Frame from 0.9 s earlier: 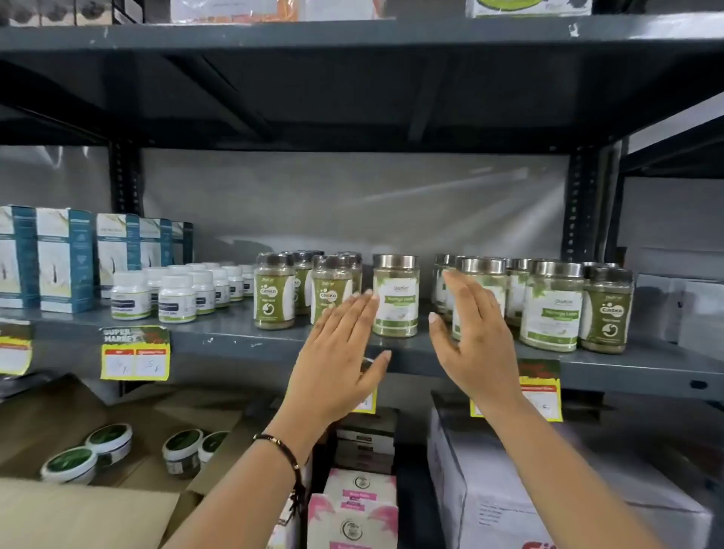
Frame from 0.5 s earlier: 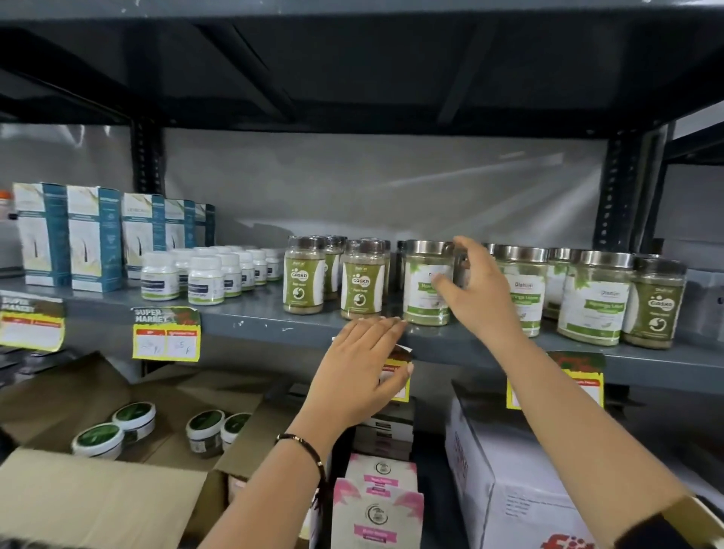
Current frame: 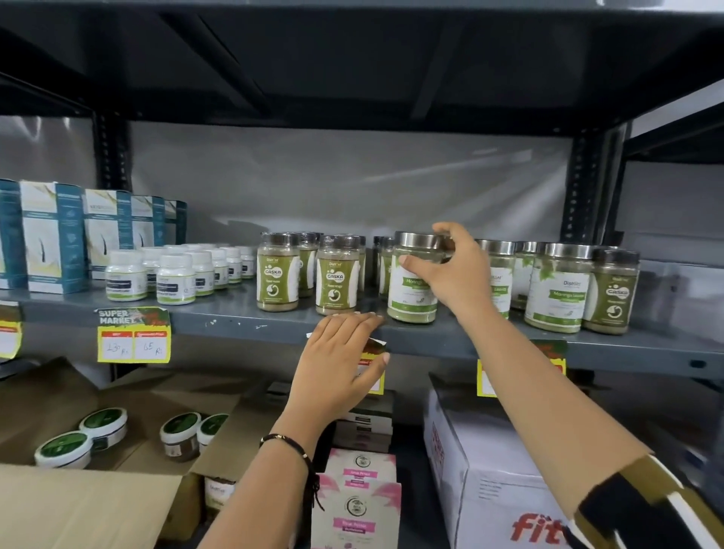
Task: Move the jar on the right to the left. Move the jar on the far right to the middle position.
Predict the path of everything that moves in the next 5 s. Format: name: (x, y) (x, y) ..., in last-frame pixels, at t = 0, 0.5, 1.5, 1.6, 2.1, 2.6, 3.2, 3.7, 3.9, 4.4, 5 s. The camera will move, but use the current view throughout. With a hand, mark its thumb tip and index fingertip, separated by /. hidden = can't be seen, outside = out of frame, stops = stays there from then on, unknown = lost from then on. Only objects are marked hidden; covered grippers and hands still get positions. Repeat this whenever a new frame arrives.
silver-lidded jar with white and green label: (415, 278) (672, 294) (675, 301) (675, 301) (675, 301) (675, 301) (666, 293) (643, 294) stops
dark-lidded jar with olive green label: (611, 292) (611, 292) (622, 294) (632, 285) (408, 271) (398, 279) stops
left hand: (389, 351)/(380, 321) (389, 349)/(380, 322) (392, 347)/(380, 325) (395, 347)/(382, 325) (391, 347)/(382, 326) (390, 346)/(383, 326) (390, 344)/(380, 323) (394, 340)/(380, 323) stops
right hand: (400, 254)/(429, 225) (638, 258)/(690, 239) (602, 275)/(628, 256) (605, 256)/(634, 232) (389, 239)/(397, 228) (421, 232)/(433, 199) (629, 312)/(701, 289) (613, 315)/(657, 311) (622, 309)/(658, 310) (613, 311)/(666, 304) (545, 312)/(573, 309)

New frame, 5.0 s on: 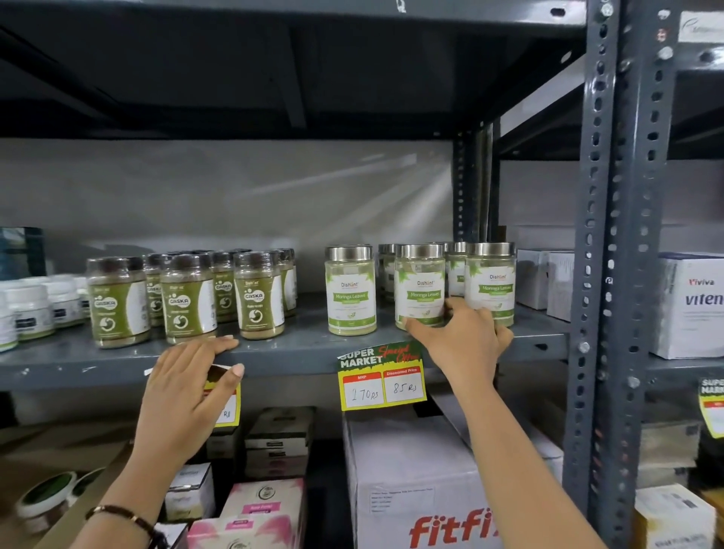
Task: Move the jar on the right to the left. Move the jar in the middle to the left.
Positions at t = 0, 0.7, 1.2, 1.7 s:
right hand: (408, 313)/(438, 307) (371, 294)/(384, 268) (236, 314)/(266, 304) (241, 313)/(269, 301)

